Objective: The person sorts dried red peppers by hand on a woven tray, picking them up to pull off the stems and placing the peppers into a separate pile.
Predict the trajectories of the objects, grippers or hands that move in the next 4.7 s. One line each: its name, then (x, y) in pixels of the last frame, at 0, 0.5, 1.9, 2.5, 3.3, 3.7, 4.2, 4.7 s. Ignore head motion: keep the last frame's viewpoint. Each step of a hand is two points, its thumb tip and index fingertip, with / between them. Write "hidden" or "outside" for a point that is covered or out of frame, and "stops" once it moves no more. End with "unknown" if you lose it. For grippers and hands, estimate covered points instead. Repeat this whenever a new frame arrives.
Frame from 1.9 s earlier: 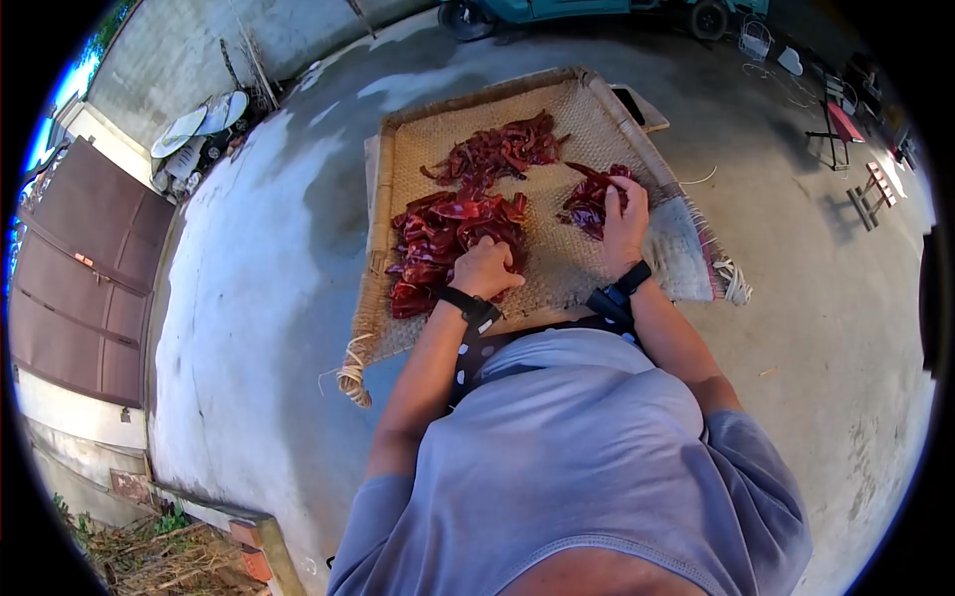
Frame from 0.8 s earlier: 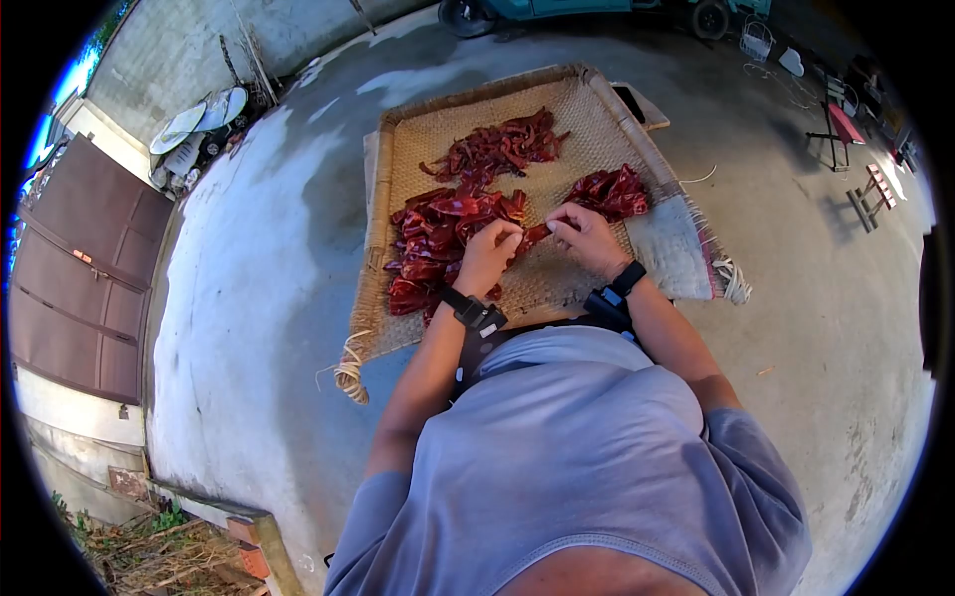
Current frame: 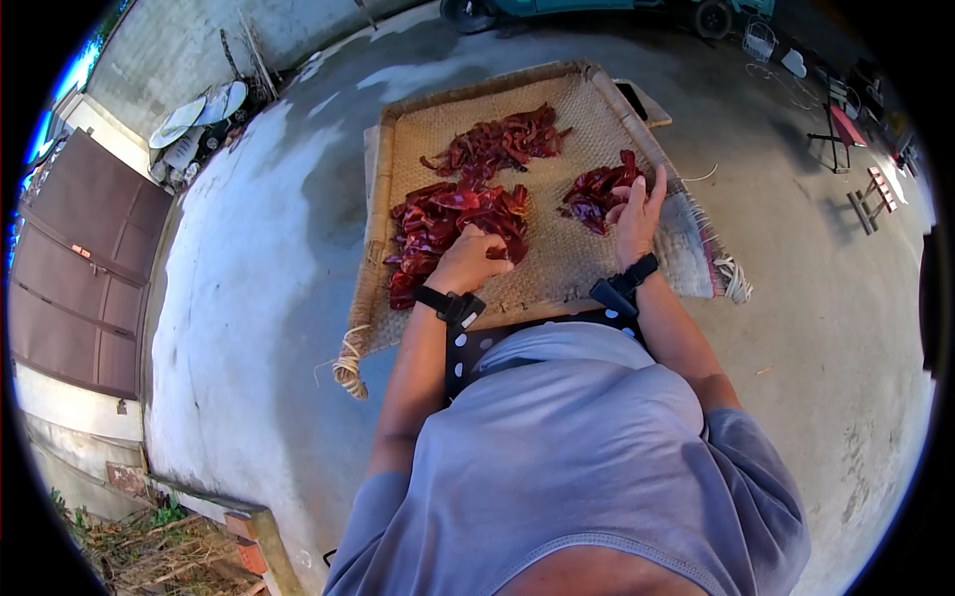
dried red pepper: (498, 252) (528, 239) hidden hidden hidden hidden hidden hidden
dried red pepper with orange patch: hidden hidden (556, 199) (653, 186) stops
dried red pepper: hidden hidden hidden hidden hidden (524, 194) (555, 212) (634, 185)
left hand: (503, 265)/(496, 245) (533, 252)/(528, 237) (549, 195)/(548, 188) (448, 209)/(448, 197) (541, 223)/(534, 206) (524, 216)/(520, 217) (539, 234)/(545, 230) (478, 219)/(475, 205)
right hand: (639, 178)/(655, 168) (544, 230)/(536, 228) (562, 210)/(560, 200) (630, 180)/(648, 173) (603, 184)/(605, 177) (617, 184)/(625, 172) (555, 220)/(552, 199) (624, 190)/(648, 173)

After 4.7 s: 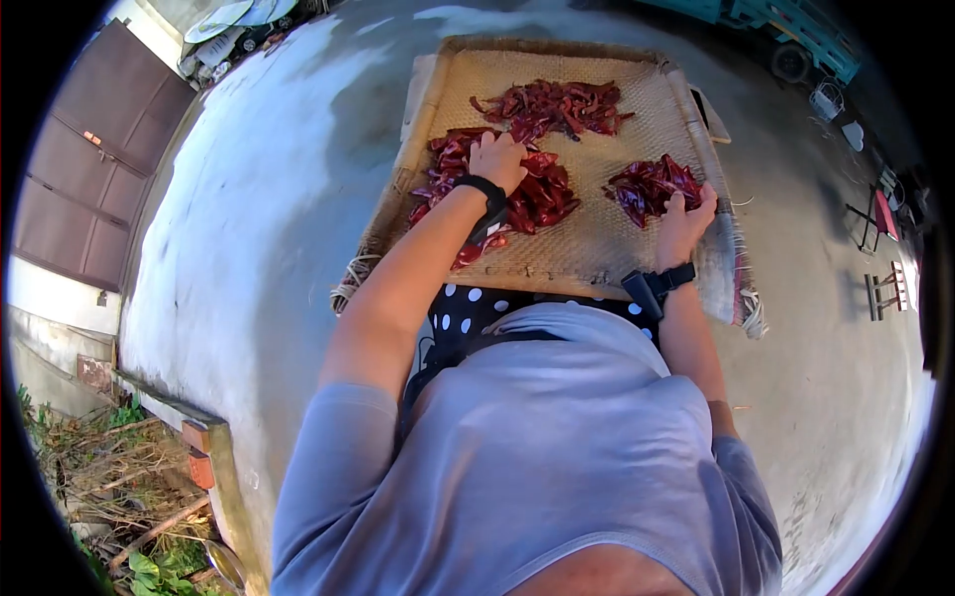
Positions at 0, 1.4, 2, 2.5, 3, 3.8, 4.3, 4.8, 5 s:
left hand: (521, 174)/(521, 158) (535, 169)/(530, 160) (545, 164)/(536, 157) (580, 179)/(585, 167) (566, 199)/(564, 181) (568, 182)/(571, 171) (568, 199)/(570, 192) (571, 205)/(560, 186) (573, 205)/(562, 189)
right hand: (677, 192)/(704, 184) (663, 190)/(669, 176) (650, 191)/(653, 176) (639, 186)/(635, 178) (634, 191)/(632, 184) (632, 194)/(631, 179) (619, 199)/(617, 184) (652, 194)/(652, 178) (682, 198)/(676, 179)

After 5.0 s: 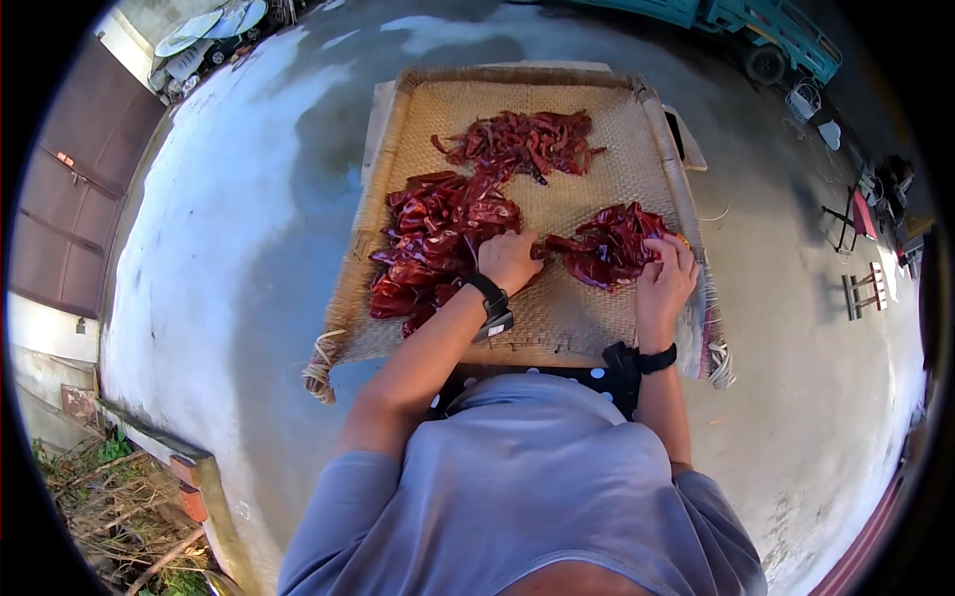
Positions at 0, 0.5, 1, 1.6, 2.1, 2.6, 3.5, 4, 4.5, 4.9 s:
dried red pepper: (539, 253) (549, 241) (638, 212) hidden hidden hidden hidden hidden hidden hidden
dried red pepper: hidden hidden (540, 268) (545, 278) (640, 215) hidden hidden hidden hidden hidden
dried red pepper: hidden hidden hidden hidden (511, 250) (493, 228) (547, 234) (626, 197) hidden hidden
dried red pepper: hidden hidden hidden hidden hidden hidden hidden hidden (547, 230) (614, 194)
left hand: (539, 263)/(528, 245) (534, 246)/(526, 237) (524, 284)/(527, 269) (523, 276)/(528, 265) (497, 243)/(503, 234) (485, 231)/(487, 206) (524, 235)/(522, 227) (510, 226)/(522, 208) (532, 220)/(533, 211) (476, 217)/(478, 197)
right hand: (653, 262)/(648, 243) (552, 256)/(554, 236) (643, 212)/(640, 199) (563, 279)/(558, 264) (644, 201)/(645, 192) (586, 219)/(585, 203) (563, 245)/(559, 228) (625, 207)/(628, 187) (550, 242)/(552, 219) (619, 210)/(623, 188)

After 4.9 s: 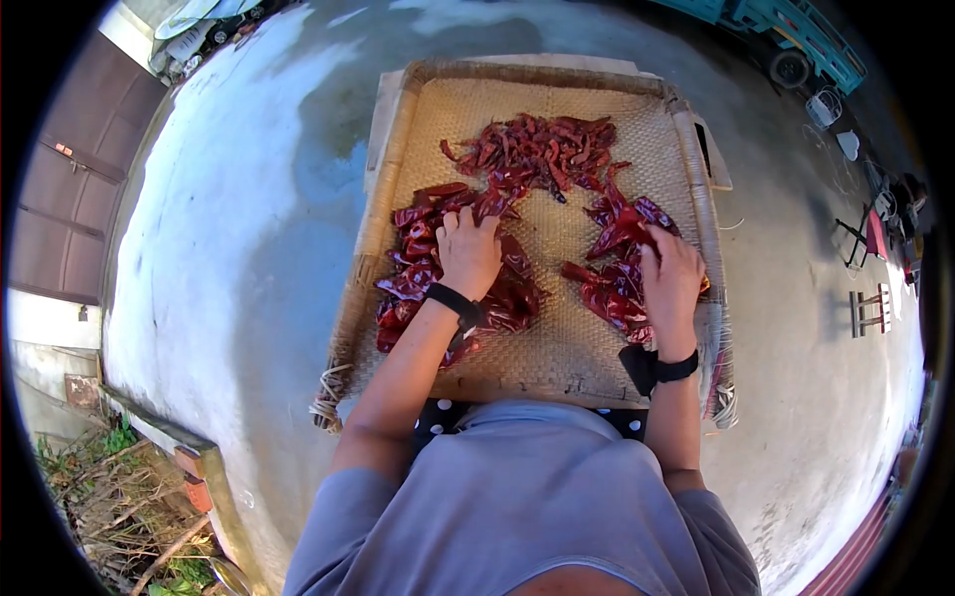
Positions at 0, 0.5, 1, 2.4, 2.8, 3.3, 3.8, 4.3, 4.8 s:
dried red pepper: hidden (508, 243) (559, 267) (668, 248) hidden hidden hidden hidden hidden
dried red pepper: hidden hidden hidden (531, 296) (548, 289) (683, 245) hidden hidden hidden
dried red pepper: hidden hidden hidden hidden hidden (520, 293) (532, 288) (677, 249) hidden
dried red pepper: hidden hidden hidden hidden hidden hidden hidden (533, 277) (589, 254)
left hand: (489, 243)/(492, 220) (495, 246)/(499, 226) (533, 271)/(538, 257) (518, 307)/(531, 284) (540, 297)/(541, 285) (479, 288)/(489, 258) (514, 298)/(522, 279) (504, 287)/(509, 273) (487, 276)/(490, 252)
right hand: (645, 252)/(652, 229) (573, 281)/(570, 256) (569, 276)/(569, 242) (669, 251)/(675, 240) (557, 300)/(558, 273) (682, 252)/(689, 232) (548, 299)/(546, 276) (674, 251)/(681, 233) (602, 271)/(602, 252)

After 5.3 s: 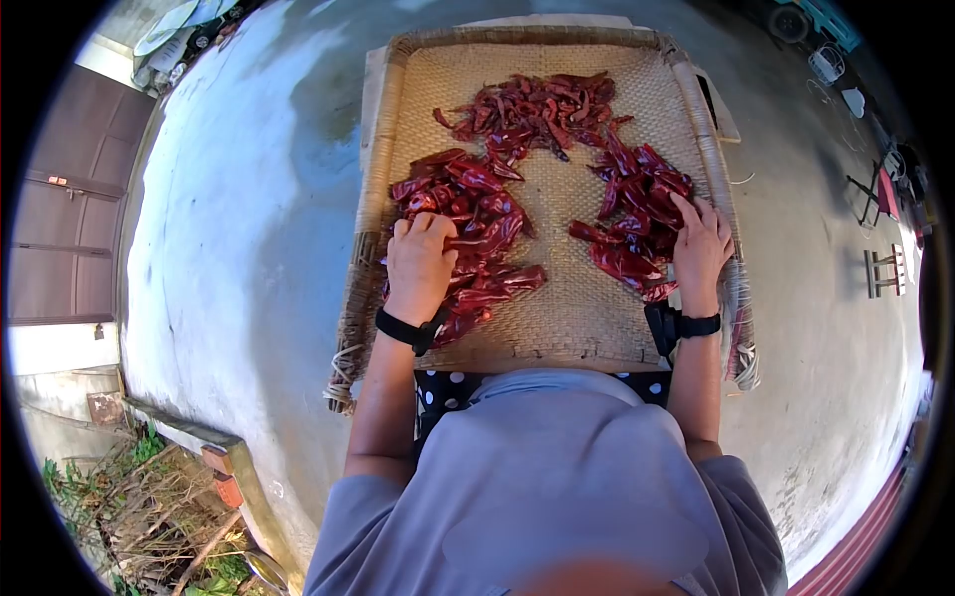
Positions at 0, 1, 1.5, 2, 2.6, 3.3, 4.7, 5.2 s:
dried red pepper: hidden (499, 228) (568, 246) (661, 248) hidden hidden hidden hidden
dried red pepper: hidden hidden hidden (517, 211) (535, 219) (564, 251) (642, 255) hidden
dried red pepper: hidden hidden hidden hidden hidden hidden (505, 210) (577, 252)
left hand: (451, 251)/(451, 234) (502, 261)/(502, 251) (553, 266)/(565, 250) (502, 233)/(516, 200) (531, 235)/(524, 207) (558, 238)/(557, 244) (523, 245)/(513, 225) (560, 271)/(558, 265)
right hand: (686, 223)/(680, 198) (681, 225)/(682, 206) (576, 249)/(570, 226) (669, 245)/(665, 232) (626, 241)/(626, 220) (644, 238)/(648, 217) (660, 258)/(655, 241) (601, 258)/(599, 231)

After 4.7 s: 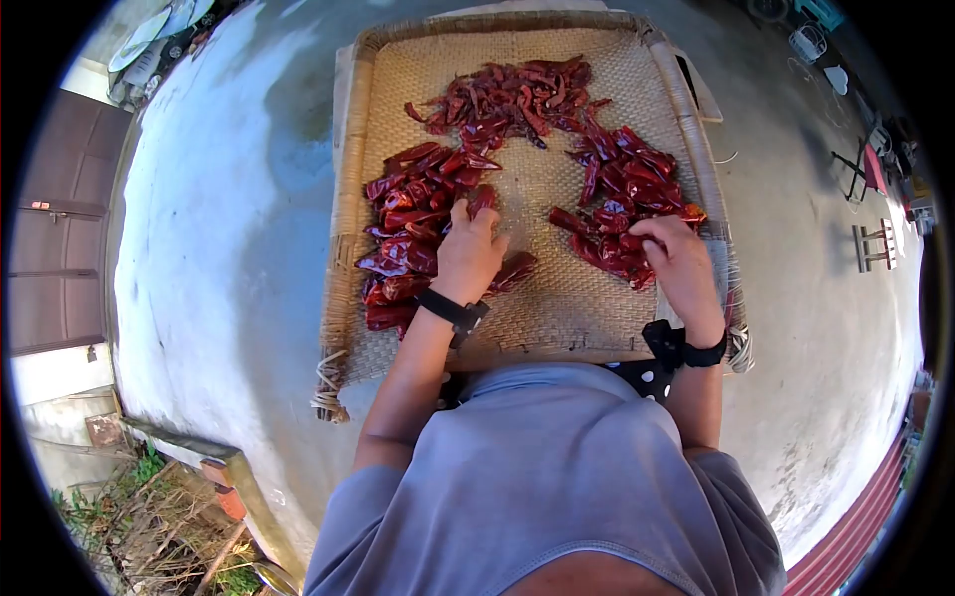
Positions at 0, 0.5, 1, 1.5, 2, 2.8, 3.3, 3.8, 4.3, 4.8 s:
dried red pepper: (482, 203) (559, 242) (549, 223) (549, 223) hidden hidden hidden hidden hidden hidden
dried red pepper: hidden hidden (480, 159) (481, 166) (554, 247) (558, 244) (557, 229) hidden hidden hidden
left hand: (503, 238)/(491, 217) (542, 263)/(540, 256) (490, 196)/(494, 180) (476, 183)/(483, 152) (554, 209)/(564, 218) (540, 209)/(565, 227) (535, 211)/(529, 181) (490, 174)/(483, 162) (491, 148)/(486, 132) (508, 150)/(508, 133)
right hand: (645, 244)/(639, 226) (584, 247)/(580, 219) (645, 243)/(641, 233) (616, 256)/(612, 245) (579, 257)/(582, 227) (592, 257)/(591, 245) (618, 247)/(616, 227) (587, 241)/(577, 227) (565, 246)/(556, 236) (563, 254)/(554, 242)

